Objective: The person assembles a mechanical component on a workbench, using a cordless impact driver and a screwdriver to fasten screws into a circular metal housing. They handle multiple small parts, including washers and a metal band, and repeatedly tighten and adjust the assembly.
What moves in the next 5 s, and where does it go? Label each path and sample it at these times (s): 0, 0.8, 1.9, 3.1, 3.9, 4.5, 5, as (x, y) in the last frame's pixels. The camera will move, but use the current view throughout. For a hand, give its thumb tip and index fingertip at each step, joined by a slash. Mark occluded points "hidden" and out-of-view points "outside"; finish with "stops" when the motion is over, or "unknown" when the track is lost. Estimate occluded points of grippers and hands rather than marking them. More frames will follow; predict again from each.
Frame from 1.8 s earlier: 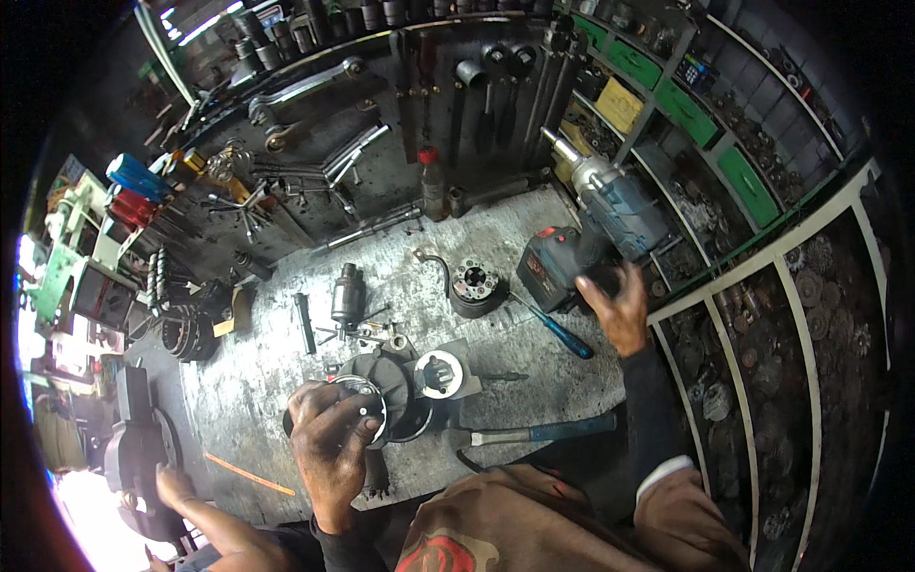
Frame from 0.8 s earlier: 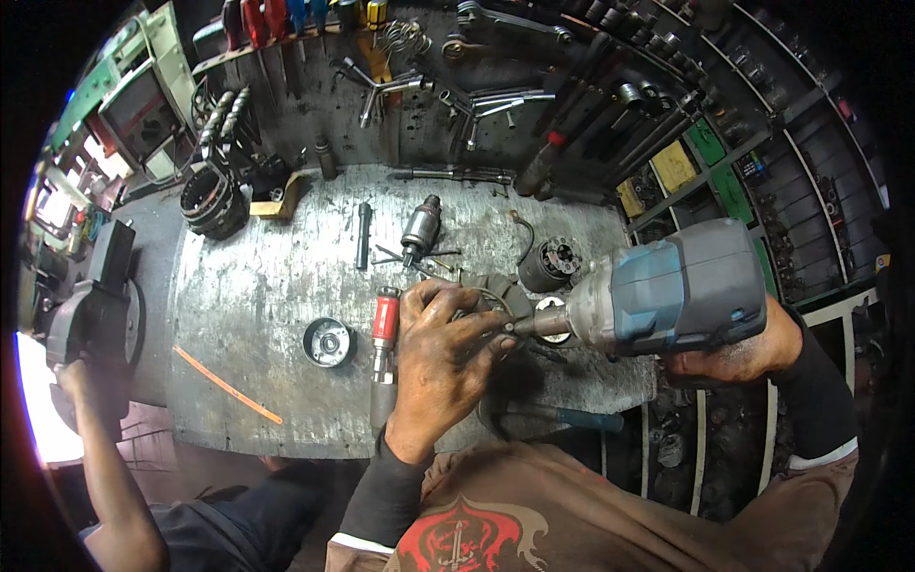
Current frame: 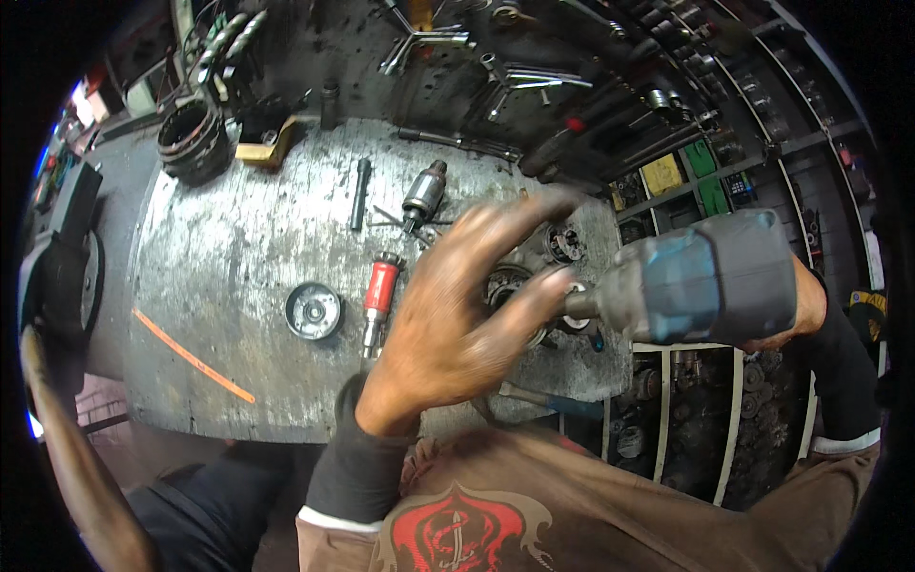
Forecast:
blue cordless impact driver: (693, 283) (689, 292) (714, 282) (687, 253) (695, 252) stops
long socket with screwdriver bit: (579, 305) (587, 313) (605, 291) (682, 193) (694, 194) stops
left hand: (587, 303)/(577, 213) (796, 312)/(801, 241) (547, 315)/(561, 256) (400, 276)/(396, 265) (422, 264)/(422, 252) (399, 250)/(398, 232) (377, 305)/(369, 294)
right hand: (695, 343)/(663, 267) (720, 400)/(700, 333) (696, 358)/(678, 305) (650, 254)/(643, 249) (540, 375)/(545, 354) (591, 299)/(586, 277) (525, 300)/(491, 291)

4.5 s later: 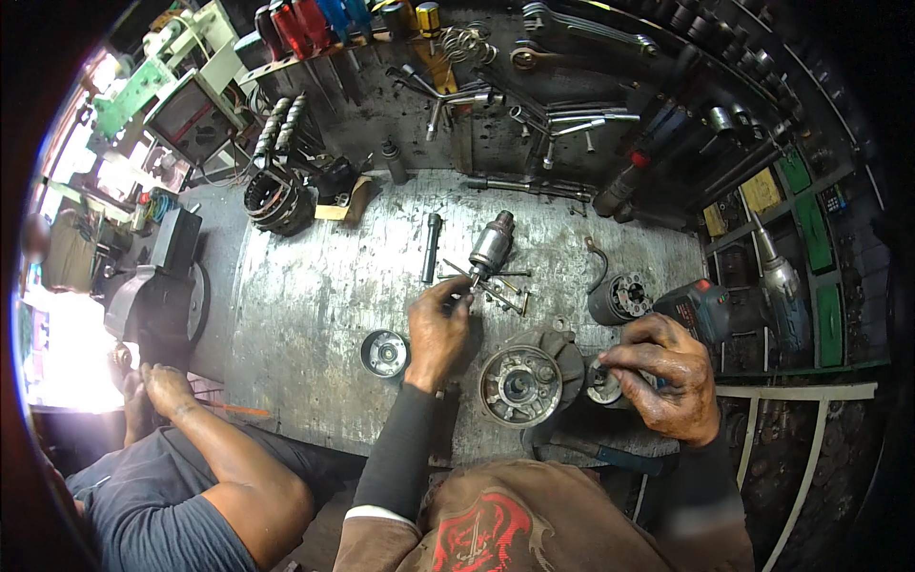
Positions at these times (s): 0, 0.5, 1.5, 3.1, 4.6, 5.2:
blue-handled screwdriver: hidden hidden hidden (636, 424) (597, 286) (675, 336)
round ribbed metal housing cover: (519, 386) (519, 386) (519, 386) (521, 383) (542, 395) (552, 396)
left hand: (466, 301)/(464, 284) (434, 356)/(430, 345) (389, 381)/(382, 368) (547, 412)/(504, 332) (537, 401)/(527, 368) (480, 287)/(473, 281)
right hand: (620, 374)/(611, 355) (545, 375)/(507, 366) (579, 274)/(570, 266) (711, 278)/(609, 284) (619, 143)/(593, 191) (700, 191)/(630, 239)

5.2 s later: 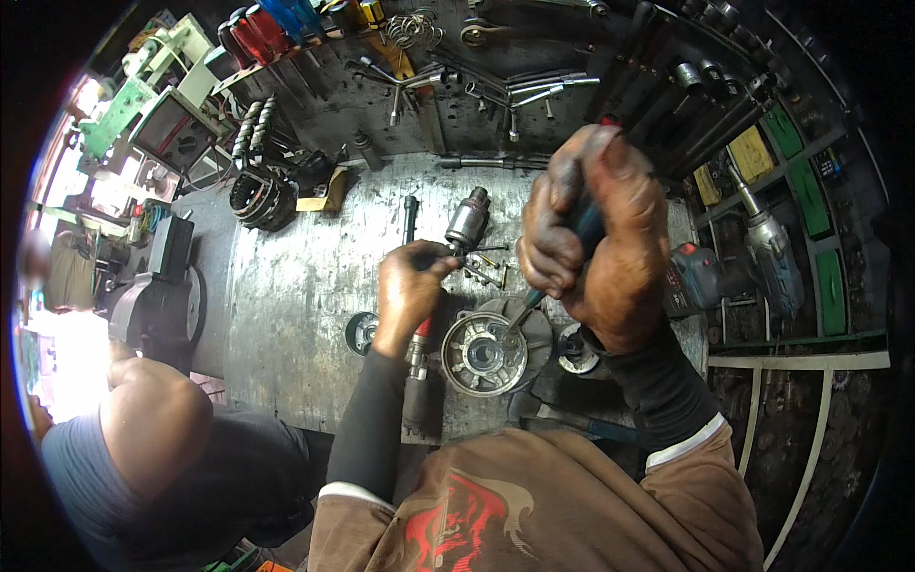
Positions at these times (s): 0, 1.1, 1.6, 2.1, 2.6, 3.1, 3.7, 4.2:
blue-handled screwdriver: (560, 265) (518, 253) (604, 358) (563, 426) (540, 288) (569, 337) (582, 397) (535, 291)
left hand: (454, 263)/(448, 258) (517, 393)/(473, 300) (518, 394)/(483, 305) (515, 394)/(485, 306) (514, 378)/(487, 307) (509, 369)/(488, 312) (513, 372)/(488, 314) (504, 380)/(484, 325)
right hand: (623, 126)/(561, 188) (546, 90)/(520, 163) (746, 382)/(631, 323) (612, 527)/(585, 417) (576, 141)/(552, 195) (716, 282)/(618, 279) (660, 530)/(612, 399) (650, 172)/(569, 214)

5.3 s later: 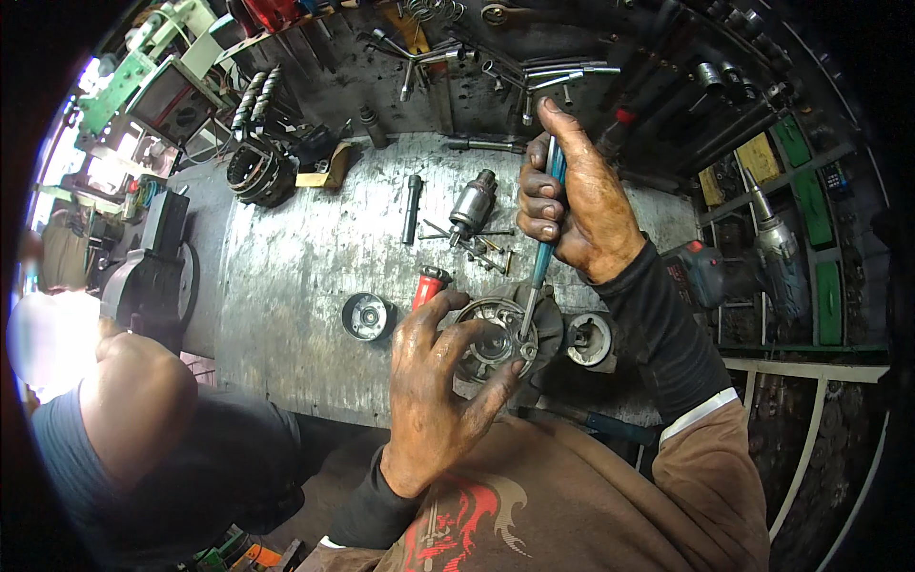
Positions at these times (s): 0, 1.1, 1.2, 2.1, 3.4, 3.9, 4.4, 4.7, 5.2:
blue cordless impact driver: (765, 265) (765, 265) (765, 265) (765, 265) (756, 273) (758, 274) (767, 270) (762, 272) (746, 270)
blue-handled screwdriver: (545, 249) (687, 259) (702, 275) (630, 324) stops
left hand: (514, 372)/(488, 330) (464, 304)/(447, 294) (465, 262)/(451, 254) (375, 244)/(369, 237) (437, 193)/(445, 185) (409, 235)/(401, 232) outside outside outside
right hand: (552, 98)/(535, 156) (756, 176)/(716, 184) (750, 202)/(719, 202) (725, 323)/(731, 312) (697, 273)/(691, 268) (702, 272)/(697, 270) (707, 275)/(704, 261) (704, 266)/(702, 257) (706, 274)/(702, 263)

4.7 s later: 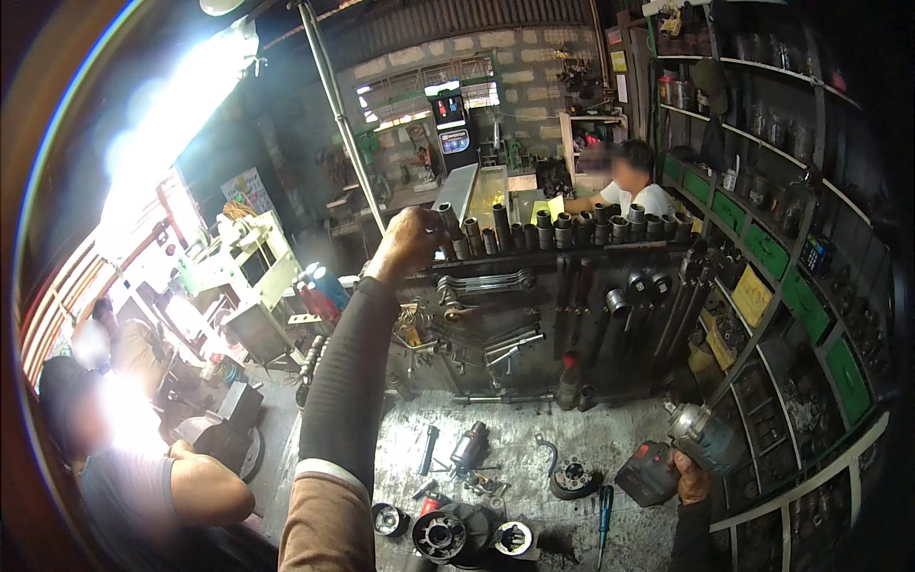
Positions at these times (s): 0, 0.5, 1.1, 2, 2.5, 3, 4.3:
blue cordless impact driver: (695, 446) (693, 446) (566, 543) (390, 520) (390, 491) (443, 490) (690, 469)
short chrome socket: hidden (414, 289) (422, 365) (443, 506) (451, 503) (457, 500) (669, 413)
left hand: (443, 240)/(446, 225) (407, 291)/(416, 272) (467, 499)/(483, 483) (483, 509)/(494, 473) (489, 515)/(494, 462) (488, 560)/(478, 481) (494, 506)/(480, 493)
right hand: (674, 451)/(677, 443) (690, 453)/(685, 446) (669, 506)/(678, 473) (565, 547)/(567, 495) (559, 528)/(548, 482) (581, 540)/(566, 486) (691, 464)/(690, 459)

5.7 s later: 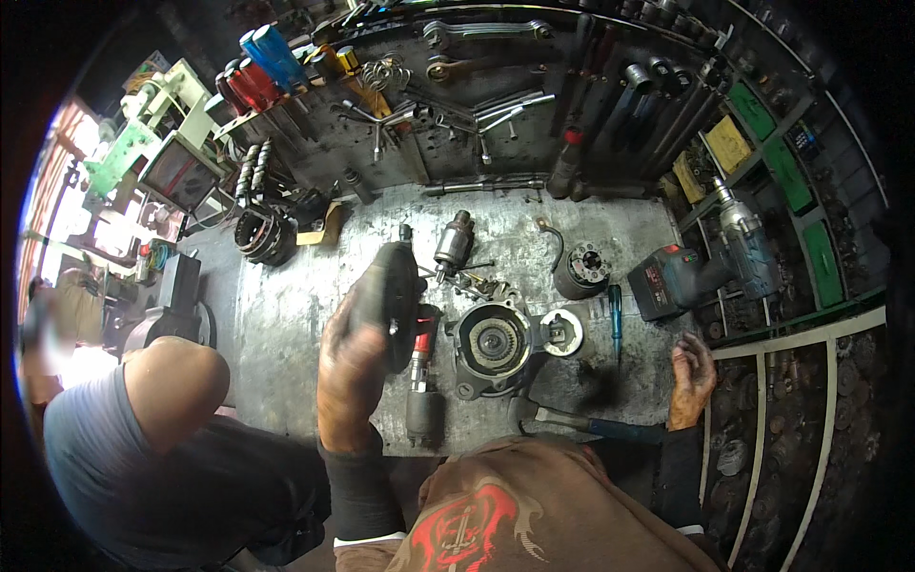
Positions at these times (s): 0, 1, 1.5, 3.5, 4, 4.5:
round ribbed metal housing cover: (392, 303) (388, 316) (353, 280) (364, 292) stops
dark metal gear: (493, 342) (489, 341) (486, 340) (510, 262) (478, 267) hidden
left hand: (389, 321)/(391, 267) (350, 305)/(383, 293) (367, 275)/(347, 269) (488, 285)/(485, 257) (418, 347)/(412, 343) (439, 329)/(437, 311)
right hand: (675, 350)/(685, 335) (518, 367)/(500, 323) (521, 354)/(514, 328) (542, 283)/(513, 256) (485, 271)/(474, 262) (580, 306)/(574, 279)

